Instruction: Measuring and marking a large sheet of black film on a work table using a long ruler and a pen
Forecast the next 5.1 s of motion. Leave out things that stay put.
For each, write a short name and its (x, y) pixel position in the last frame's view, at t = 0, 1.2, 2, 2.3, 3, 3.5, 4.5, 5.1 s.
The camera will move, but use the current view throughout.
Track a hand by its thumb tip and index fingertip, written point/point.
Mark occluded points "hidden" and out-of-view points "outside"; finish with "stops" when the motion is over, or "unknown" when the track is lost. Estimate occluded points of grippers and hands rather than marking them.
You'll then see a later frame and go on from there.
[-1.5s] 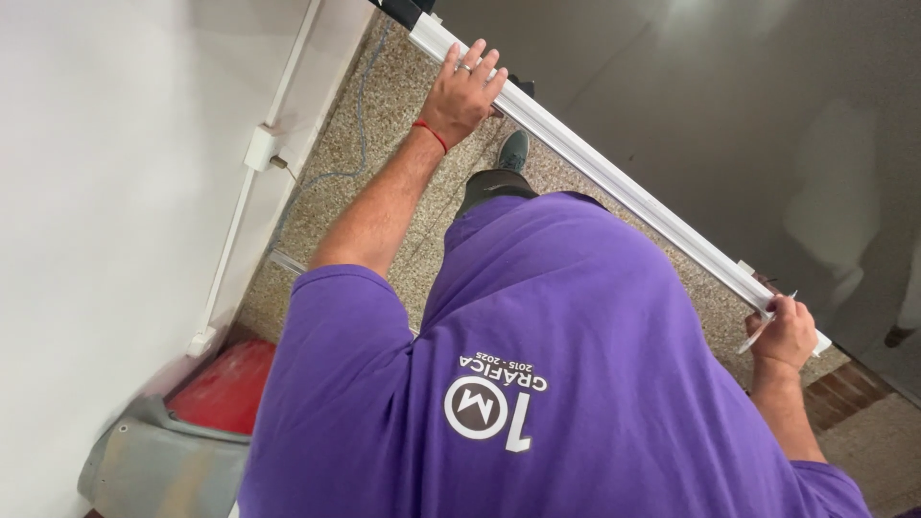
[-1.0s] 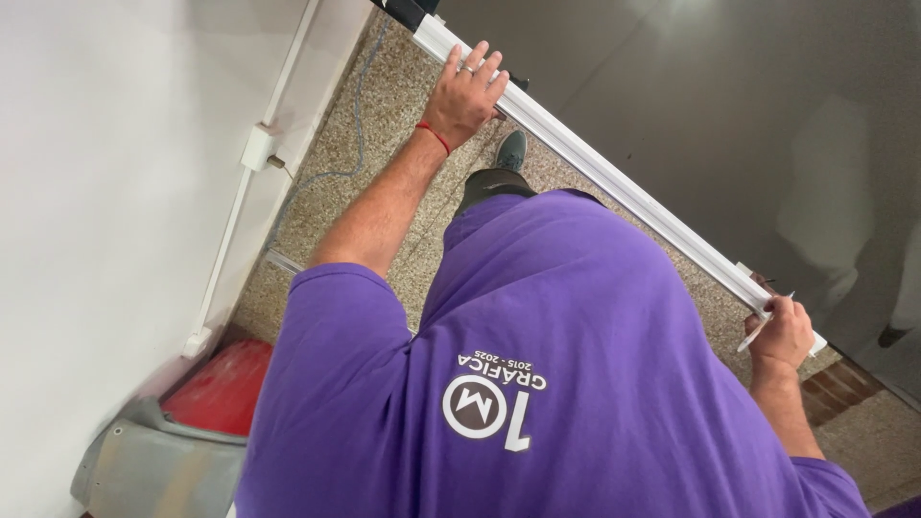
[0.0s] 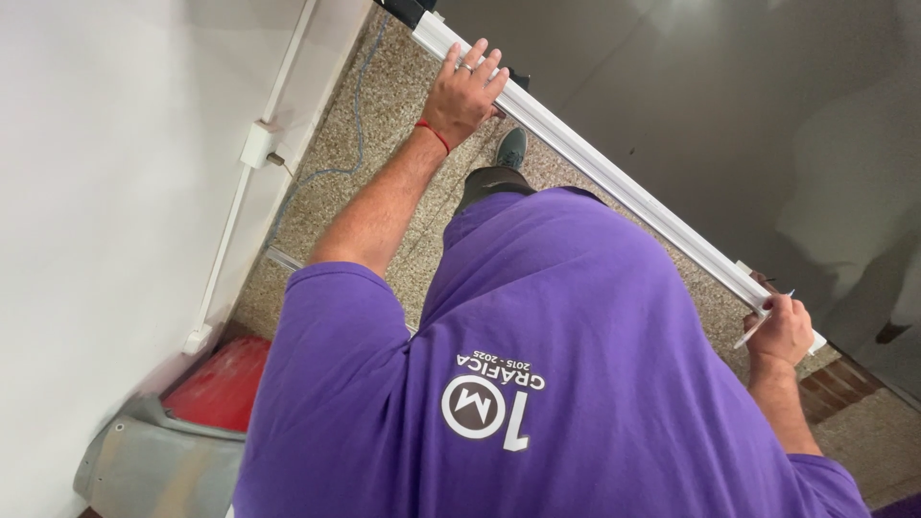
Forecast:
long white metal ruler: (620, 184) (643, 200) (641, 202) (641, 201) (642, 202) (641, 202) (653, 211) (721, 286)
clear ballpoint pen: (761, 321) (790, 311) (782, 297) (782, 297) (783, 297) (784, 299) (751, 319) (823, 368)
left hand: (495, 112)/(505, 71) (484, 86)/(510, 69) (473, 86)/(502, 66) (474, 83)/(502, 65) (481, 83)/(506, 66) (479, 87)/(505, 65) (478, 64)/(481, 76) (521, 179)/(530, 177)
right hand: (756, 316)/(767, 303) (768, 283)/(772, 279) (750, 278)/(755, 279) (750, 277)/(757, 278) (752, 277)/(759, 280) (750, 276)/(757, 281) (769, 300)/(755, 311) (828, 356)/(830, 353)

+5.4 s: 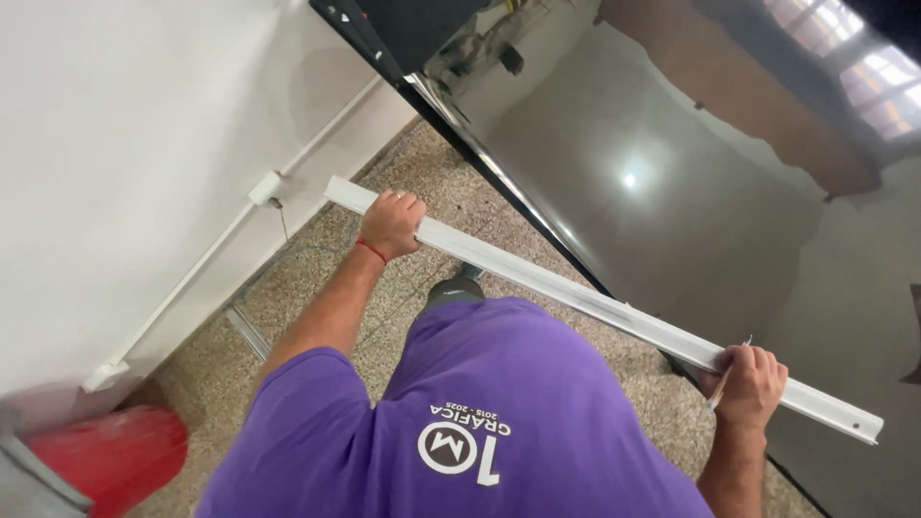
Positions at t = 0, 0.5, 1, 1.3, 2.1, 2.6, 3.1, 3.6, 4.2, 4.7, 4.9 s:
long white metal ruler: (596, 305) (570, 296) (572, 326) (603, 400) outside outside (800, 507) (791, 496) (783, 494) stops
clear ballpoint pen: (727, 376) (632, 331) (594, 364) (599, 435) outside outside outside outside stops
left hand: (423, 224)/(414, 220) (408, 242)/(403, 232) (427, 230)/(425, 220) (484, 265)/(483, 248) (595, 379)/(603, 368) (654, 391)/(672, 386) (662, 382)/(663, 346) (628, 328)/(614, 322) (616, 317)/(607, 321) stops
right hand: (721, 364)/(725, 362) (626, 322)/(628, 319) (592, 351)/(597, 349) (605, 411)/(612, 413) outside outside outside (774, 505)/(792, 510) (770, 501)/(789, 510) (777, 502)/(789, 509) (783, 513)/(791, 508)

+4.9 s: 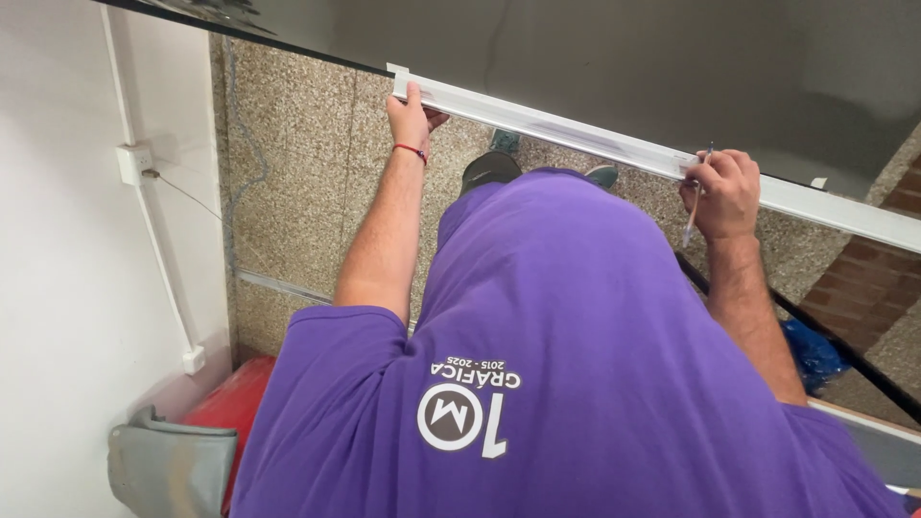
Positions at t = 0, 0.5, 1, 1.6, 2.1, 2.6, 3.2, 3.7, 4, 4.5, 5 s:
long white metal ruler: (668, 163) (678, 165) (661, 161) (663, 164) (664, 164) (662, 164) (679, 156) (675, 141) (671, 137) (657, 146) (663, 142)
clear ballpoint pen: (696, 199) (719, 199) (824, 242) (851, 264) (846, 263) (837, 260) (695, 172) (674, 139) (671, 141) (663, 155) (655, 168)
left hand: (410, 83)/(413, 92) (407, 80)/(403, 89) (397, 85)/(399, 86) (392, 80)/(395, 84) (393, 79)/(395, 84) (392, 77)/(390, 83) (407, 62)/(399, 71) (411, 61)/(408, 66) (412, 62)/(409, 70) (416, 65)/(410, 71) (479, 69)/(451, 84)
right hand: (688, 180)/(689, 171) (712, 188)/(729, 178) (805, 204)/(845, 214) (844, 219)/(858, 237) (841, 218)/(852, 237) (842, 217)/(849, 239) (676, 152)/(682, 145) (665, 133)/(656, 133) (657, 136)/(653, 135) (650, 152)/(647, 153) (652, 141)/(650, 143)

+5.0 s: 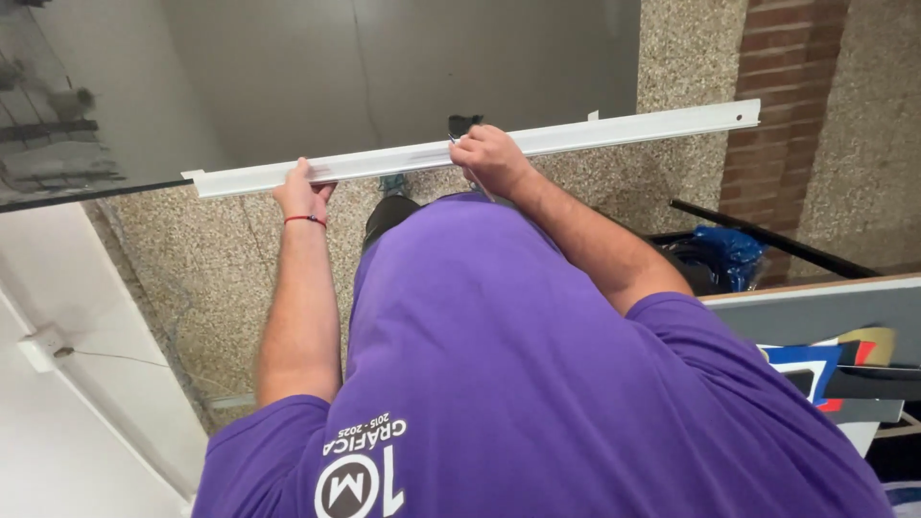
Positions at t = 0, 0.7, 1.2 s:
clear ballpoint pen: (473, 176) (515, 168) (532, 144)
left hand: (294, 151)/(283, 171) (304, 156)/(297, 174) (322, 145)/(309, 169)
right hand: (459, 155)/(458, 157) (483, 151)/(488, 144) (498, 138)/(498, 116)

